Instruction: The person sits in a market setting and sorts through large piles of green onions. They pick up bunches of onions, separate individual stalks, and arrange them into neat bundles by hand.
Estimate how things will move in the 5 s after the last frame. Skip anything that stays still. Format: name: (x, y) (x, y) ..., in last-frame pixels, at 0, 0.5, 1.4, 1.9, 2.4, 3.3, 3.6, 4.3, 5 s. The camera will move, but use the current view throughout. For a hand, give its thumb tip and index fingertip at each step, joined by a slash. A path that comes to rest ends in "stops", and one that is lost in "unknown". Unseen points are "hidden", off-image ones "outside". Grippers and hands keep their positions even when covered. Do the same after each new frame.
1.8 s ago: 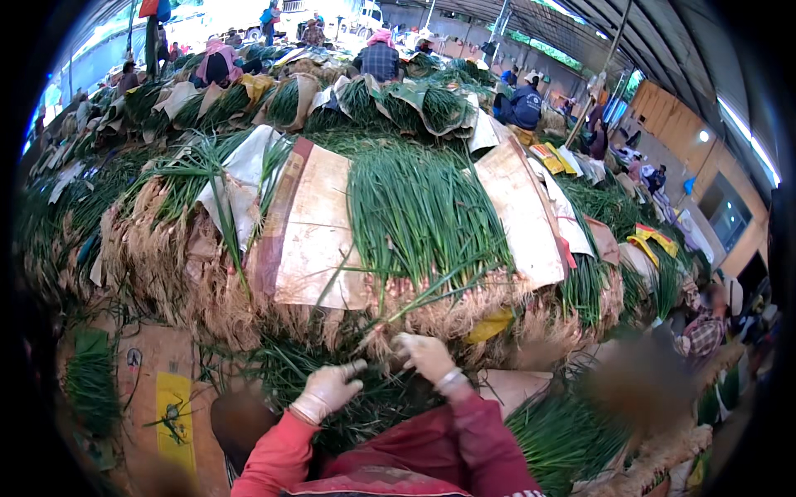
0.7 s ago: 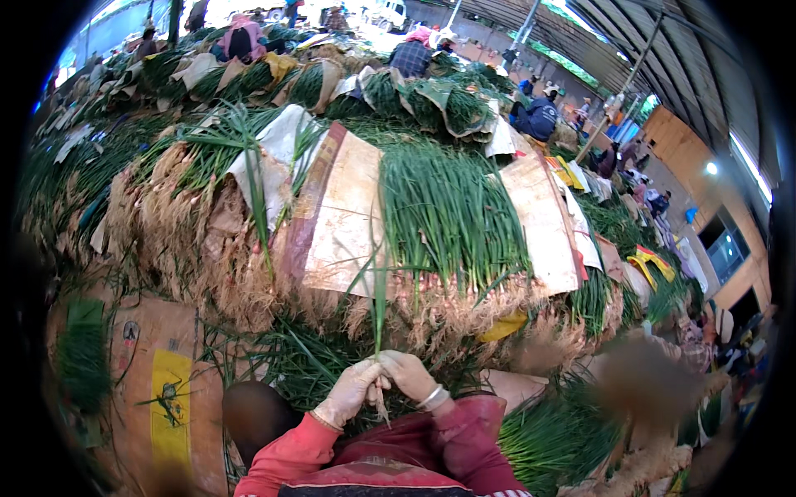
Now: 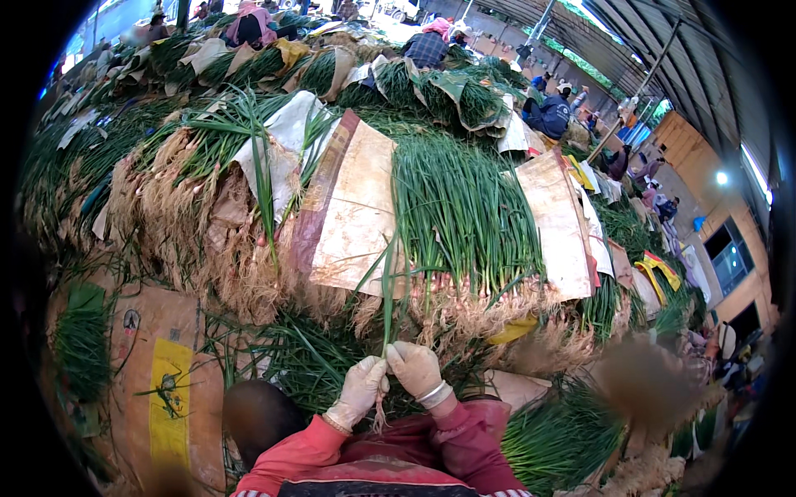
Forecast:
bunch of green onions: (387, 321) (365, 313) (374, 306) (379, 299) (350, 319) (374, 300) (382, 299) (389, 303) (361, 308)
left hand: (386, 361)/(389, 373) (390, 358)/(400, 356) (392, 357)/(398, 354) (390, 357)/(400, 356) (375, 350)/(381, 338) (400, 352)/(406, 345) (403, 346)/(411, 346) (403, 357)/(412, 362) (387, 345)/(399, 346)
right hand: (390, 347)/(395, 356) (424, 319)/(433, 325) (405, 340)/(400, 343) (388, 359)/(390, 357) (380, 283)/(373, 271) (454, 304)/(457, 307) (409, 361)/(406, 364) (408, 336)/(398, 344) (418, 321)/(423, 320)

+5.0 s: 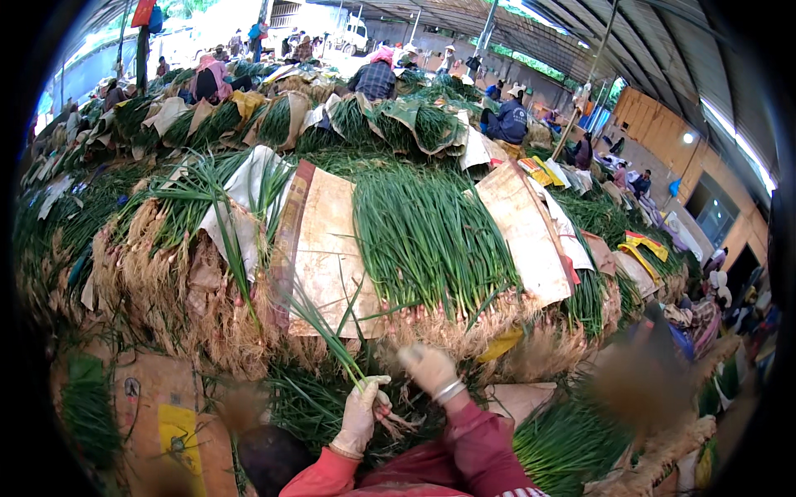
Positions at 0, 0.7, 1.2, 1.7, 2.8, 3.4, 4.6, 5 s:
bunch of green onions: (341, 352) (351, 344) (379, 354) (378, 354) (362, 348) (352, 338) stops
left hand: (372, 382)/(384, 382) (387, 379)/(393, 372) (400, 389)/(404, 396) (394, 387)/(400, 396) (378, 389)/(387, 396) (384, 380)/(389, 370) (379, 373)/(383, 362) (380, 376)/(382, 368)
right hand: (401, 355)/(406, 353) (430, 353)/(418, 357) (404, 374)/(392, 381) (398, 365)/(384, 368) (397, 371)/(403, 379) (444, 325)/(454, 328) (424, 331)/(423, 323) (390, 393)/(389, 379)

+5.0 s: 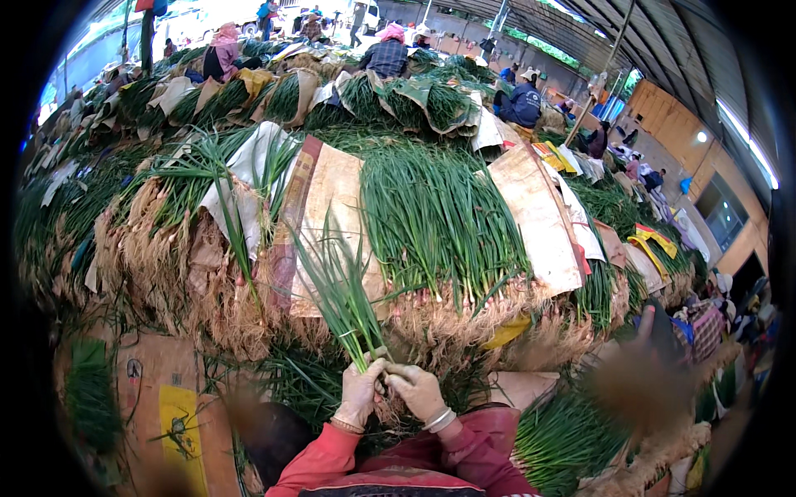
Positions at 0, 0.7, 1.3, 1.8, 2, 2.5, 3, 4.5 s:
bunch of green onions: (352, 326) (356, 328) (363, 337) (306, 348) (293, 353) (326, 351) (350, 334) (340, 347)
left hand: (382, 361)/(384, 352) (374, 363)/(382, 376) (377, 369)/(384, 374) (325, 373)/(339, 368) (321, 384)/(334, 376) (353, 382)/(363, 369) (383, 372)/(390, 354) (375, 389)/(376, 383)
right hand: (391, 379)/(390, 365) (377, 346)/(365, 350) (383, 347)/(381, 357) (384, 401)/(384, 401) (362, 383)/(368, 375) (366, 435)/(368, 426) (437, 294)/(446, 296) (386, 365)/(384, 366)

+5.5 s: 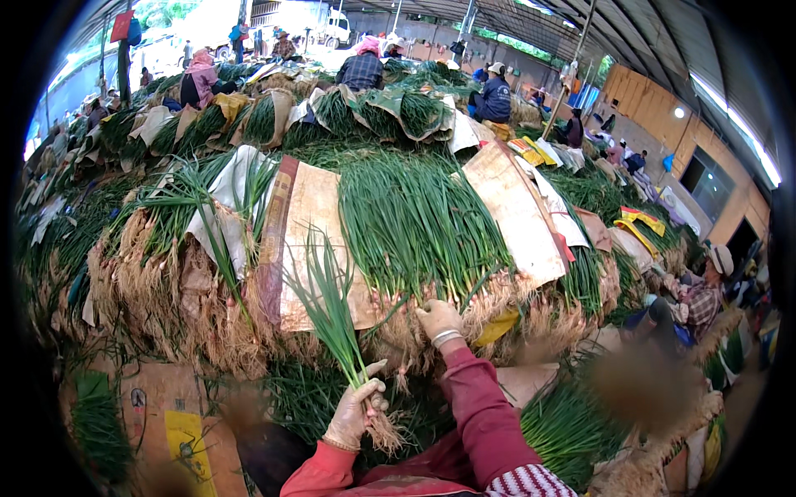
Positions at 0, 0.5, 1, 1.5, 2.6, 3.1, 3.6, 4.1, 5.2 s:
bunch of green onions: (342, 342) (335, 343) (324, 344) (325, 344) (322, 357) (319, 352) (329, 355) (325, 356) (331, 353)
left hand: (374, 384)/(380, 365) (369, 380)/(370, 363) (362, 378)/(363, 363) (366, 378)/(367, 365) (359, 391)/(360, 380) (360, 384)/(362, 371) (370, 384)/(370, 382) (365, 384)/(369, 373) (373, 379)/(374, 372)
right hand: (420, 305)/(427, 304) (417, 333)/(415, 322) (398, 362)/(396, 351) (408, 332)/(410, 333) (370, 371)/(376, 375) (379, 351)/(388, 355) (391, 384)/(391, 391) (384, 381)/(380, 391) (393, 373)/(395, 372)

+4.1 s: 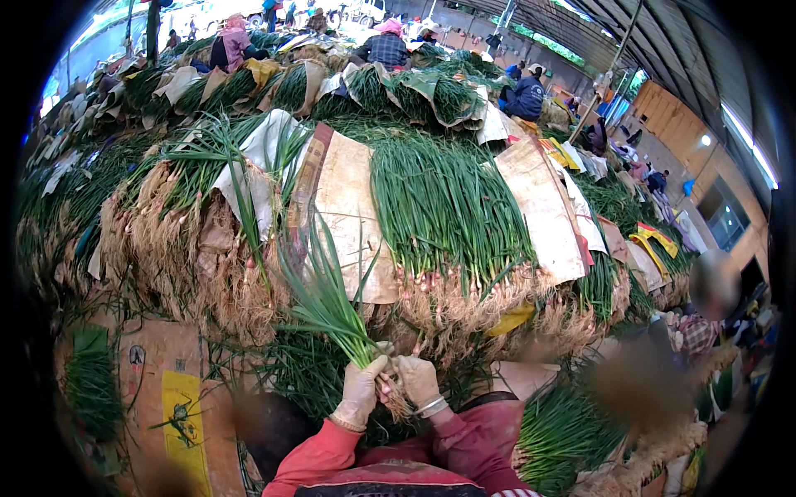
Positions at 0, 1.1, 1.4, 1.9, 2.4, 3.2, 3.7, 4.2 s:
bunch of green onions: (345, 326) (352, 322) (370, 320) (367, 315) (358, 317) (363, 315) (360, 317) (367, 322)
green onion stalk: hidden hidden hidden hidden hidden hidden (382, 289) (405, 283)
left hand: (383, 358)/(387, 348) (392, 354)/(392, 347) (408, 358)/(407, 340) (405, 351)/(407, 342) (394, 350)/(390, 345) (400, 348)/(399, 346) (399, 357)/(401, 355) (403, 367)/(402, 367)
right hand: (400, 358)/(394, 367) (408, 350)/(409, 350) (470, 280)/(478, 282) (437, 318)/(440, 319) (436, 312)/(437, 311) (411, 355)/(410, 349) (404, 331)/(383, 337) (424, 339)/(429, 347)

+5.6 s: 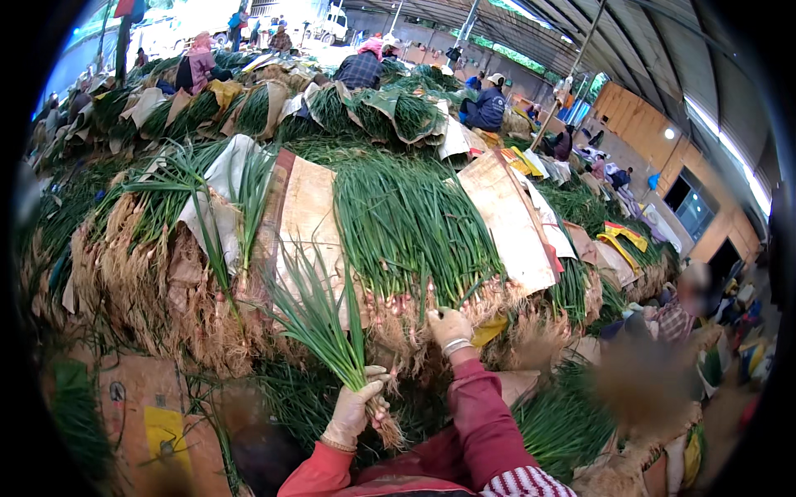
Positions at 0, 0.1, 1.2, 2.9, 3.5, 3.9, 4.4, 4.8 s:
green onion stalk: hidden hidden hidden (411, 316) (378, 311) (371, 321) (366, 296) (238, 223)
left hand: (382, 385)/(383, 372) (380, 384)/(381, 371) (381, 384)/(382, 370) (381, 388)/(381, 385) (381, 391)/(384, 393) (388, 391)/(396, 386) (384, 385)/(386, 383) (368, 384)/(368, 382)
right hand: (431, 312)/(439, 306) (430, 314)/(440, 309) (449, 317)/(452, 306) (394, 367)/(398, 370) (377, 365)/(373, 371) (384, 384)/(374, 386) (380, 359)/(383, 360) (276, 273)/(273, 254)

